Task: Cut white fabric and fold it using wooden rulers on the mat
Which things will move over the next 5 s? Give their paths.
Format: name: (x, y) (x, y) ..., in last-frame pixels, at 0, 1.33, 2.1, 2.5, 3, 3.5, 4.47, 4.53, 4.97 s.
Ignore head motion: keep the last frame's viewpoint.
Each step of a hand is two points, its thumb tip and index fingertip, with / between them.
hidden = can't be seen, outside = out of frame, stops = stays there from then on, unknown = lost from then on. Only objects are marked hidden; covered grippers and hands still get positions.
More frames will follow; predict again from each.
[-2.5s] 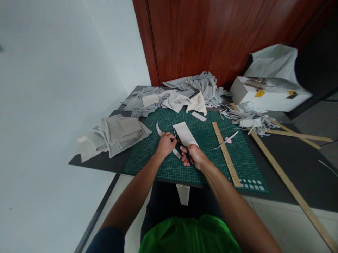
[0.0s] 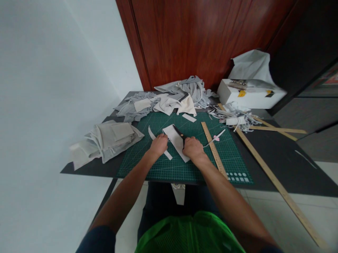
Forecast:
black scissors: (183, 138) (184, 143) (184, 143) (184, 143) (183, 140) (186, 137) (179, 126) (179, 126) (182, 125)
white rectangular fabric piece: (176, 142) (176, 142) (176, 142) (176, 142) (176, 142) (181, 143) stops
thin white fabric trimmings: (216, 137) (198, 124) (211, 122) (217, 116) (217, 119) hidden hidden hidden hidden
left hand: (163, 143)/(167, 142) (201, 127)/(198, 129) (207, 122)/(208, 120) (197, 121)/(200, 118) (171, 122)/(175, 120) (169, 130)/(174, 128) (182, 121)/(180, 126) (182, 121)/(179, 126) (183, 125)/(184, 128)
right hand: (187, 146)/(186, 143) (199, 125)/(198, 122) (211, 120)/(209, 125) (216, 119)/(218, 112) (185, 144)/(185, 138) (192, 141)/(189, 138) (186, 131)/(184, 129) (184, 133)/(181, 130) (187, 136)/(183, 126)

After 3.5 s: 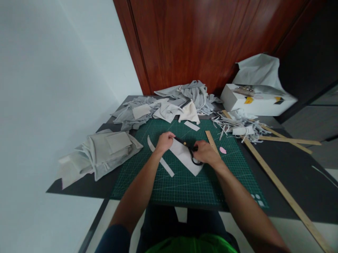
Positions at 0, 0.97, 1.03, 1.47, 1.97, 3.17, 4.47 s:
black scissors: (189, 148) (183, 136) (182, 137) (185, 135) (200, 132) (194, 136) (188, 146)
white rectangular fabric piece: (184, 155) (188, 157) (188, 157) (187, 155) (187, 149) (179, 141) (180, 139)
left hand: (170, 139)/(176, 138) (186, 131)/(183, 137) (186, 131)/(183, 137) (187, 135)/(187, 138) (188, 152)/(192, 150) (175, 145)/(178, 142) (170, 142)/(171, 135)
right hand: (196, 153)/(193, 149) (190, 143)/(188, 140) (188, 145)/(185, 140) (191, 147)/(187, 136) (193, 140)/(197, 135) (193, 138)/(196, 142) (185, 148)/(190, 152)

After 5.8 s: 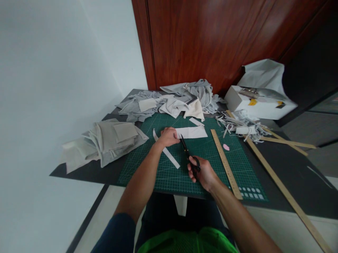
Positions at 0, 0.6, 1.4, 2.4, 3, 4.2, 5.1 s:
black scissors: (188, 153) (186, 150) (186, 149) (186, 148) (184, 146) (182, 142) (196, 147)
left hand: (177, 142)/(177, 140) (176, 140)/(177, 138) (176, 140)/(177, 138) (176, 140)/(177, 139) (176, 140)/(177, 140) (176, 140)/(177, 140) (179, 136)/(180, 134)
right hand: (188, 156)/(191, 163) (184, 153)/(187, 157) (185, 153)/(189, 157) (184, 153)/(188, 156) (183, 151)/(186, 153) (181, 147)/(184, 148) (195, 149)/(197, 153)

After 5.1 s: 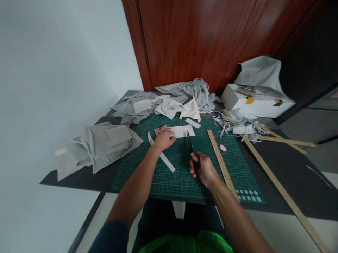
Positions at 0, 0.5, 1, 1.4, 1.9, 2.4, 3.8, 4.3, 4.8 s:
black scissors: (192, 150) (190, 156) (184, 149) (182, 146) (181, 145) (182, 146) (181, 140) stops
right hand: (190, 152)/(193, 156) (190, 159)/(194, 164) (184, 153)/(188, 157) (182, 152)/(186, 156) (182, 152)/(185, 155) (181, 153)/(185, 155) (182, 147)/(184, 150) (182, 144)/(184, 147) (182, 145)/(184, 146)

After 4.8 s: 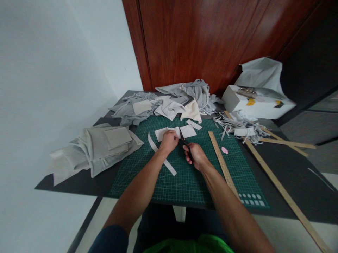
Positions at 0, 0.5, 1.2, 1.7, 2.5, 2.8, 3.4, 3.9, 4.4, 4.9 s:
black scissors: (184, 142) (192, 150) (193, 158) stops
white rectangular fabric piece: (188, 131) (188, 131) (187, 132) (186, 132) (185, 131) (186, 131) (190, 135) (182, 134) stops
small white fabric square: (160, 134) (160, 134) (160, 134) (160, 134) (160, 134) (160, 134) (166, 134) (177, 132) (179, 134) (180, 134)
small white fabric square: (174, 131) (174, 133) (180, 134) (186, 132) (185, 131) (186, 131) (190, 135) (182, 134) stops
left hand: (176, 138)/(179, 140) (168, 133)/(174, 130) (176, 133)/(175, 130) (175, 134)/(176, 133) (176, 136)/(179, 136) (171, 135)/(176, 134) (163, 137)/(162, 130) (177, 131)/(178, 131) (180, 132)/(180, 132) (181, 131)/(180, 132)
right hand: (183, 147)/(186, 149) (196, 164)/(192, 158) (186, 138)/(187, 137) (192, 129)/(190, 131) (189, 130)/(190, 130) (190, 131)/(193, 129) (194, 134)/(192, 133) (186, 132)/(185, 132) stops

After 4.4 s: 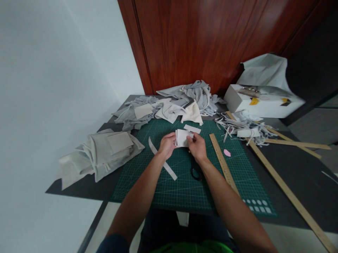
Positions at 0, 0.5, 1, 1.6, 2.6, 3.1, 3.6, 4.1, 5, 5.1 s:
white rectangular fabric piece: (183, 138) (183, 138) (186, 137) (182, 139) (181, 138) (182, 139) (167, 133) (119, 145) (108, 145) (108, 145)
small white fabric square: (178, 138) (180, 138) (177, 137) (181, 139) (182, 138) (181, 139) (166, 134) (119, 145) (108, 145) (108, 145)
small white fabric square: (183, 138) (183, 138) (186, 137) (182, 139) (182, 138) (182, 139) (167, 134) (119, 145) (108, 145) (108, 145)
left hand: (180, 136)/(180, 135) (181, 135)/(180, 135) (178, 135)/(177, 135) (180, 136)/(180, 136) (182, 135)/(180, 135) (181, 138)/(181, 135) (164, 140)/(160, 127) (115, 155)/(115, 142) (140, 147)/(142, 142) (149, 149)/(150, 146)

